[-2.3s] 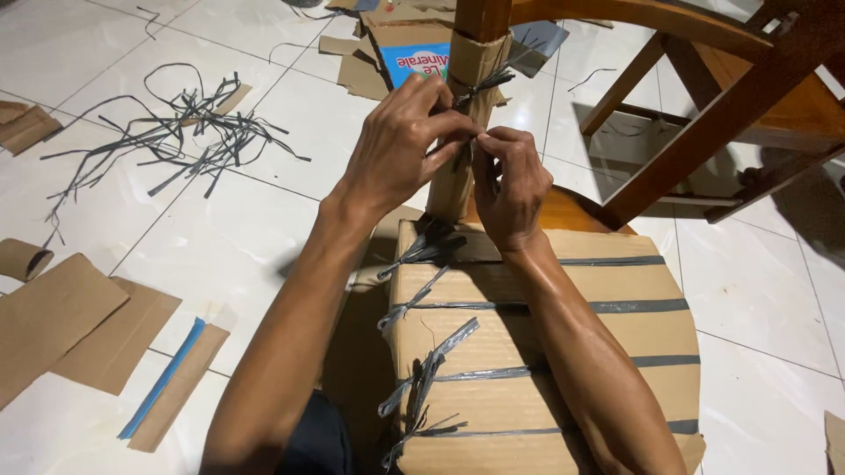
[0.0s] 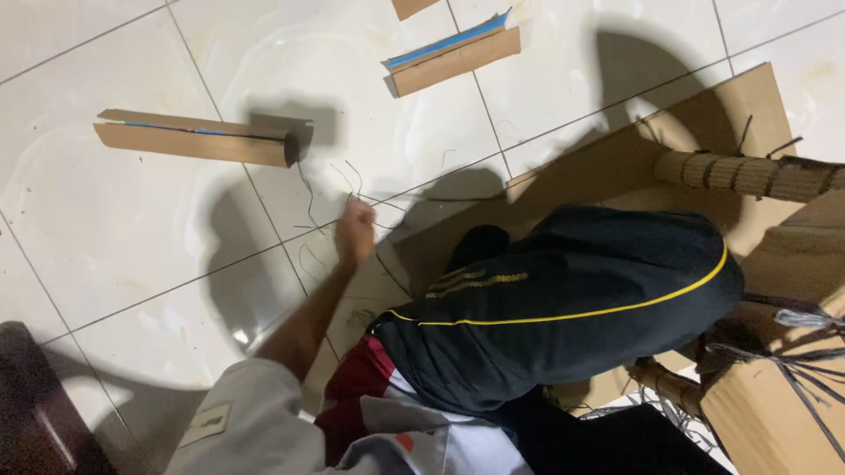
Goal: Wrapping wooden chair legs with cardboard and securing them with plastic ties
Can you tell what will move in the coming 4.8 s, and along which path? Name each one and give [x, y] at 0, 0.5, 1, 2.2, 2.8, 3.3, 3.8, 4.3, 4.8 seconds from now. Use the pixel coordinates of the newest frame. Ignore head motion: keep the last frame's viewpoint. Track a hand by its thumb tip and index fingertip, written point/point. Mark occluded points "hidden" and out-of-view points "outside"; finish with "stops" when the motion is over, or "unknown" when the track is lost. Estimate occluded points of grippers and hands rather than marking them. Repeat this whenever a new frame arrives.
gray plastic tie: [375, 202] [504, 173] outside outside outside outside outside outside outside
left hand: [372, 213]/[374, 213] [498, 174]/[498, 171] outside outside outside outside outside outside outside

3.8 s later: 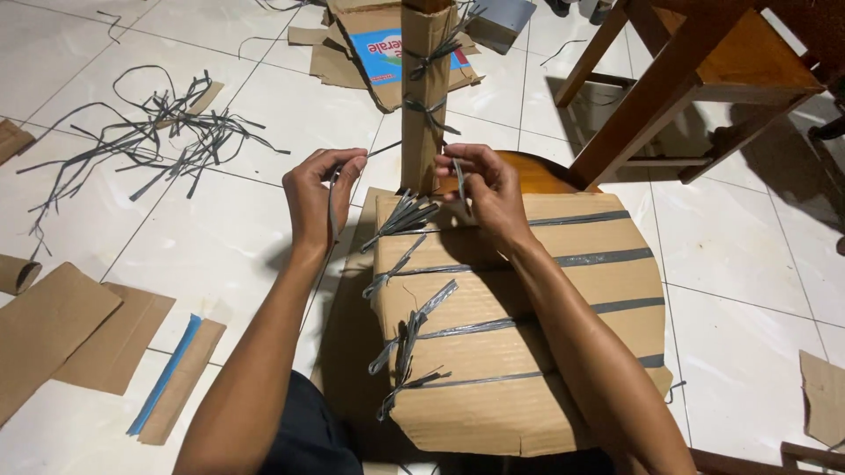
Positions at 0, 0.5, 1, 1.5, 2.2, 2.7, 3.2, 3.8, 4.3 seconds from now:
gray plastic tie: [383, 149] [391, 167] [441, 202] [423, 179] [425, 175] [423, 177] [420, 165] [428, 162] [416, 167]
left hand: [363, 159]/[365, 152] [374, 185]/[373, 186] [458, 200]/[451, 198] [409, 174]/[411, 177] [418, 171]/[422, 182] [413, 184]/[410, 192] [390, 161]/[402, 165] [376, 149]/[377, 148] [378, 153]/[377, 152]
right hand: [465, 174]/[449, 148] [451, 175]/[437, 170] [416, 197]/[410, 178] [436, 187]/[426, 183] [432, 185]/[422, 181] [429, 184]/[427, 182] [434, 165]/[435, 166] [446, 172]/[450, 160] [435, 170]/[431, 172]

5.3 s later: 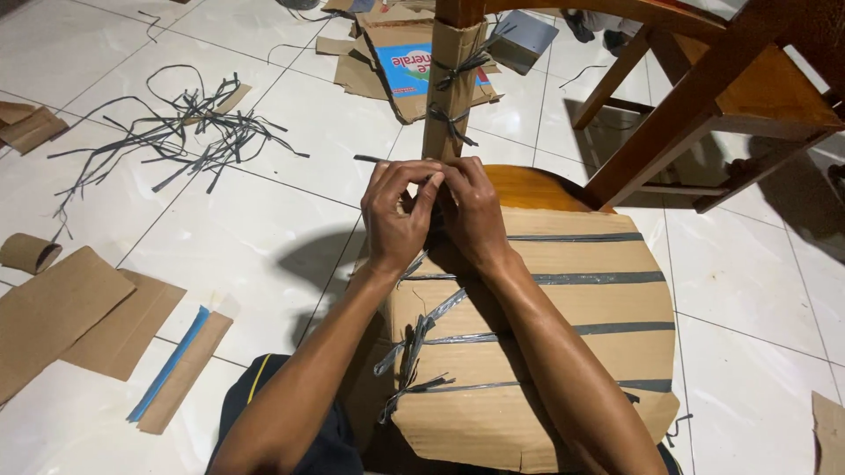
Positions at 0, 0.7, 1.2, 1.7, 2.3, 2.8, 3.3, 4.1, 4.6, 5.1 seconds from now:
gray plastic tie: [429, 166] [435, 158] [441, 164] [446, 159] [439, 160] [431, 174] stops
left hand: [443, 173]/[443, 174] [419, 160]/[420, 160] [433, 165]/[438, 161] [443, 156]/[436, 169] [413, 153]/[418, 158] [401, 150]/[405, 147] [440, 242]/[449, 212] outside/[571, 459] outside [228, 441]/[205, 424]
right hand: [440, 185]/[429, 169] [447, 163]/[442, 168] [449, 173]/[447, 169] [450, 165]/[451, 168] [455, 166]/[459, 173] [484, 156]/[487, 136] [582, 371]/[576, 354] [617, 427]/[618, 410] unknown

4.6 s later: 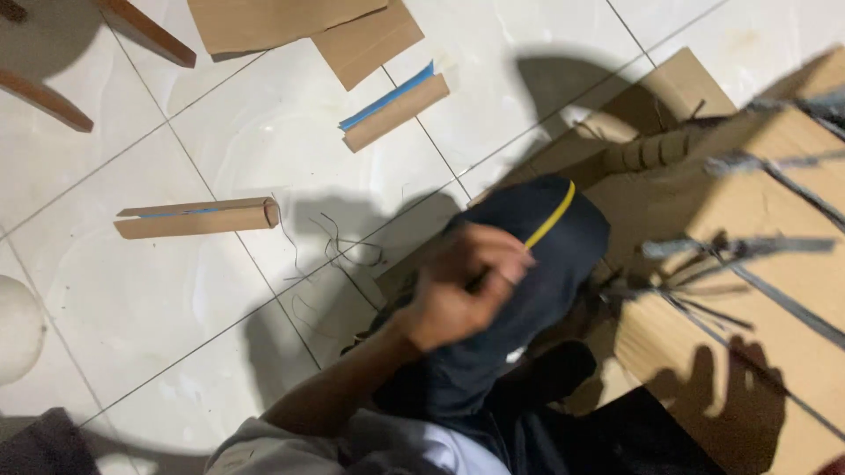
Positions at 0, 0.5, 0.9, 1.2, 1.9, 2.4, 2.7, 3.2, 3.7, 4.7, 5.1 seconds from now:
curled cardboard piece with blue inside: [393, 108] [393, 108] [429, 108] [441, 96] outside outside outside outside outside outside outside
left hand: [516, 265]/[526, 265] [435, 176]/[429, 148] [427, 135]/[411, 120] [411, 119]/[422, 111] outside outside outside outside unknown

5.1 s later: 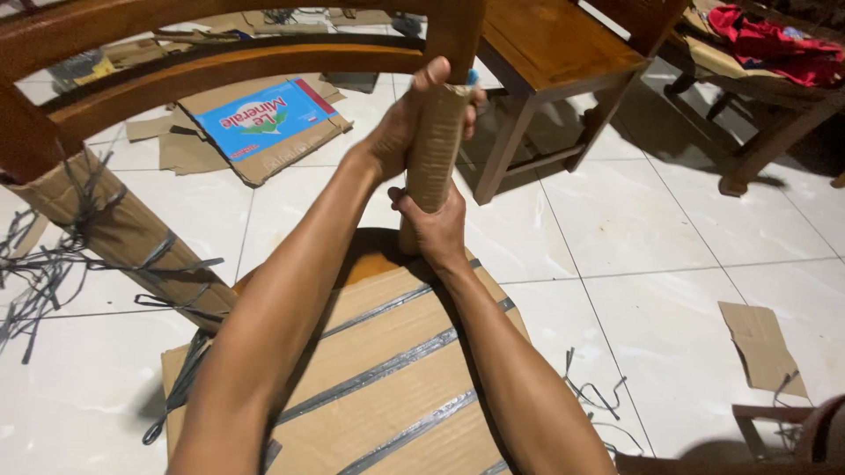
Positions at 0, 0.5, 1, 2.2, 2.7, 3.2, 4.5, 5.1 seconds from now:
curled cardboard piece with blue inside: [434, 153] [433, 161] [433, 175] [430, 229] hidden hidden hidden hidden
gray plastic tie: hidden hidden hidden hidden hidden hidden [609, 450] outside
left hand: [438, 80]/[470, 112] [476, 123]/[468, 120] [476, 89]/[445, 88] [447, 264]/[420, 195] outside outside outside outside
right hand: [396, 198]/[409, 172] [402, 194]/[428, 167] [411, 193]/[408, 187] [464, 180]/[459, 163] unknown

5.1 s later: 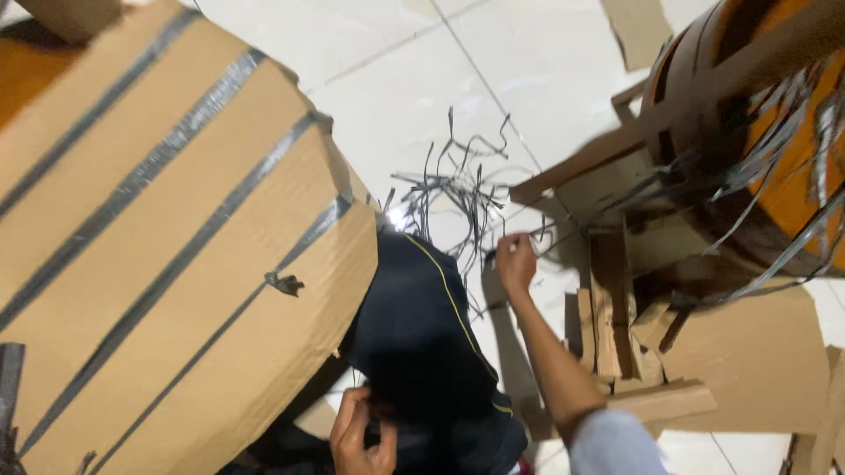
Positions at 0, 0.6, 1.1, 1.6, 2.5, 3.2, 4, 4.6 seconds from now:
gray plastic tie: [531, 235] [468, 331] [368, 360] [326, 416] [323, 116] hidden hidden [125, 32]
left hand: [385, 414]/[381, 397] [442, 374]/[456, 312] [394, 381]/[419, 355] [307, 448]/[346, 415] outside outside outside outside
right hand: [503, 239]/[507, 241] [470, 339]/[466, 323] [391, 391]/[387, 356] [385, 426]/[387, 402] outside outside outside outside

